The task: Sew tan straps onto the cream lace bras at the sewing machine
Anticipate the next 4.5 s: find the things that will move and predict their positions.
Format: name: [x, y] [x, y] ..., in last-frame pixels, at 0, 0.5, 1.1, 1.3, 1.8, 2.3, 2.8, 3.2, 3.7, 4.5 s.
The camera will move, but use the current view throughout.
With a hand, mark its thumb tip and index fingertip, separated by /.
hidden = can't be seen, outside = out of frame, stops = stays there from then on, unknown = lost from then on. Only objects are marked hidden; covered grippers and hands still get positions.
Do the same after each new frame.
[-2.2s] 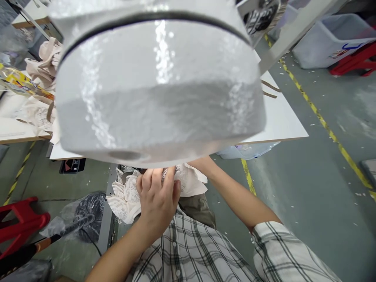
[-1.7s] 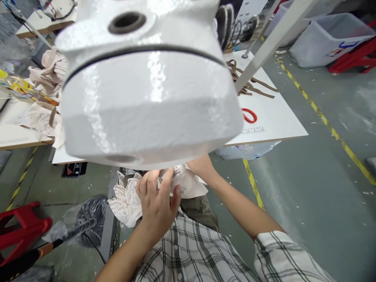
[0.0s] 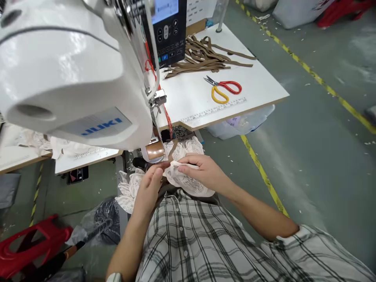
cream lace bra with tan strap: [185, 174] [181, 168] [174, 171] [173, 170] [175, 199] [189, 198] [186, 165] [178, 167] [177, 162] [157, 179]
red and yellow scissors: [222, 89] [222, 89] [222, 89] [222, 89] [222, 89] [222, 89] [222, 89] [222, 89] [222, 89] [233, 136]
left hand: [161, 168]/[169, 164] [147, 198]/[157, 202] [144, 214]/[155, 218] [133, 207]/[144, 211] [123, 170]/[132, 168] [184, 197]/[178, 180] [149, 175]/[152, 165] [169, 194]/[172, 179] [163, 182]/[167, 189] [143, 187]/[145, 186]
right hand: [177, 167]/[174, 168] [194, 175]/[190, 181] [187, 179]/[185, 186] [180, 185]/[174, 185] [168, 210]/[165, 211] [197, 189]/[188, 170] [221, 142]/[228, 126] [178, 191]/[180, 185] [180, 171]/[180, 163] [224, 145]/[223, 129]

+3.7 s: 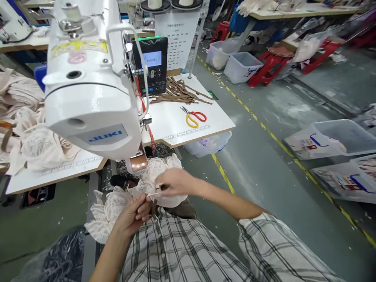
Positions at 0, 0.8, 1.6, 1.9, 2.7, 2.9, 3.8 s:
cream lace bra with tan strap: [159, 174] [140, 190] [145, 183] [149, 179] [154, 174] [154, 174] [152, 177]
red and yellow scissors: [192, 117] [202, 154] [158, 199] stops
left hand: [146, 193]/[148, 201] [125, 198]/[127, 198] [136, 199]/[136, 198] [137, 199]/[137, 195] [142, 196]/[142, 193] [143, 197]/[143, 194] [138, 196]/[138, 194]
right hand: [161, 183]/[161, 176] [196, 160]/[195, 147] [161, 214]/[149, 191] [160, 208]/[150, 187] [157, 202]/[153, 185] [157, 204]/[153, 187] [155, 205]/[151, 189]

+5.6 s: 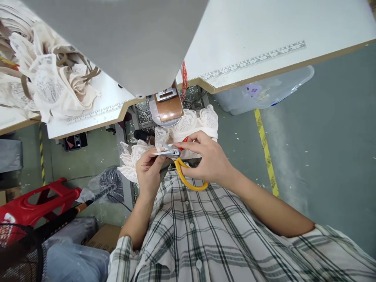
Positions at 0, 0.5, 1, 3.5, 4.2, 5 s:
cream lace bra with tan strap: [184, 128] [184, 130] [183, 131] hidden [179, 134] [174, 135]
red and yellow scissors: [184, 158] [185, 161] [186, 161] [275, 22] stops
black thread snips on red cord: hidden hidden hidden [254, 116] [175, 151] [184, 144]
right hand: [180, 164]/[175, 145] [182, 166]/[177, 146] [184, 167]/[178, 147] [250, 117]/[240, 122] [172, 157]/[165, 149] [172, 152]/[174, 147]

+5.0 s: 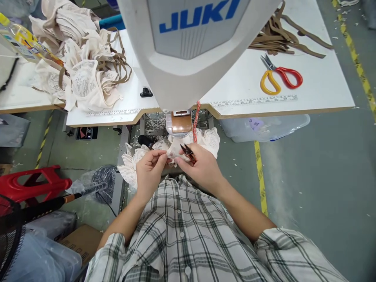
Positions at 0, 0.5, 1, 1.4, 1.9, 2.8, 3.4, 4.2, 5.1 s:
cream lace bra with tan strap: [182, 144] [181, 142] [179, 144] [178, 144] [175, 150] [175, 147] [173, 147] [178, 146] [178, 144]
black thread snips on red cord: [189, 153] [182, 148] [175, 156] [172, 157] [183, 144] [184, 150] [185, 149] [171, 162] [174, 162]
left hand: [166, 155]/[165, 154] [163, 154]/[165, 152] [161, 153]/[161, 152] [160, 154]/[161, 152] [164, 160]/[164, 158] [160, 155]/[159, 155] [157, 154]/[157, 154] [159, 156]/[159, 155] [160, 159]/[160, 158]
right hand: [178, 158]/[180, 154] [179, 155]/[183, 158] [172, 156]/[171, 160] [169, 158]/[167, 160] [178, 147]/[175, 151] [178, 154]/[180, 158] [183, 151]/[184, 155] [167, 163]/[166, 167] [168, 162]/[168, 160]

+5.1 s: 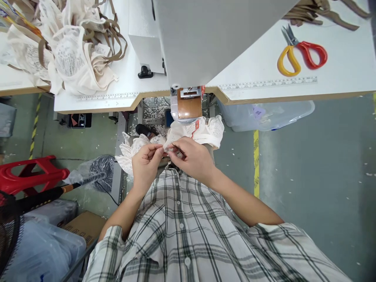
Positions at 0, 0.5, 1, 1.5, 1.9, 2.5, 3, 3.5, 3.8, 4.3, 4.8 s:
cream lace bra with tan strap: [183, 132] [178, 135] [177, 138] [181, 132] [175, 136] [172, 137] [180, 132] [182, 134] [182, 134] [181, 134] [178, 134]
black thread snips on red cord: [178, 152] [190, 139] [200, 137] [172, 149] [188, 140] [189, 142] [178, 152] [184, 158] [185, 161] [186, 158] [187, 156]
left hand: [163, 149]/[162, 148] [161, 145]/[160, 145] [156, 143]/[156, 143] [161, 148]/[163, 145] [157, 143]/[156, 143] [157, 146]/[156, 146] [165, 155]/[165, 153] [170, 159]/[166, 155] [171, 157]/[167, 162] [166, 157]/[167, 158] [161, 160]/[165, 155]
right hand: [172, 152]/[171, 150] [178, 147]/[184, 150] [193, 137]/[194, 138] [168, 148]/[168, 150] [180, 144]/[184, 148] [176, 146]/[175, 137] [172, 151]/[171, 154] [176, 154]/[175, 160] [178, 155]/[174, 161] [176, 154]/[175, 159] [176, 156]/[174, 154]

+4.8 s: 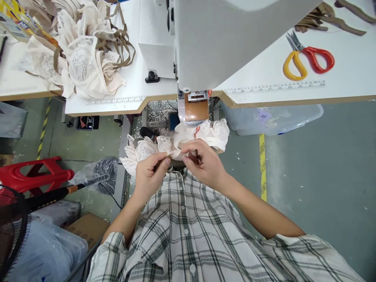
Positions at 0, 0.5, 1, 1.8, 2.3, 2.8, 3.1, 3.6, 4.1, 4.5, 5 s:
black thread snips on red cord: [194, 157] [194, 147] [182, 159] [180, 159] [179, 161] [180, 162] [180, 162] [188, 155] [187, 158] [178, 158] [179, 156]
left hand: [169, 160]/[171, 156] [168, 162]/[172, 157] [164, 158]/[168, 154] [166, 159]/[172, 154] [167, 160]/[173, 160] [168, 161]/[172, 162] [168, 162]/[172, 162] [170, 160]/[171, 154] [166, 149]/[164, 158] [167, 149]/[165, 161] [167, 149]/[167, 160]
right hand: [183, 157]/[181, 155] [189, 150]/[182, 145] [185, 151]/[179, 166] [177, 150]/[175, 165] [176, 152]/[178, 166] [177, 155]/[177, 167] [178, 155]/[179, 169] [177, 156]/[177, 158] [182, 159]/[183, 163] [173, 160]/[172, 165] [173, 157]/[176, 164]

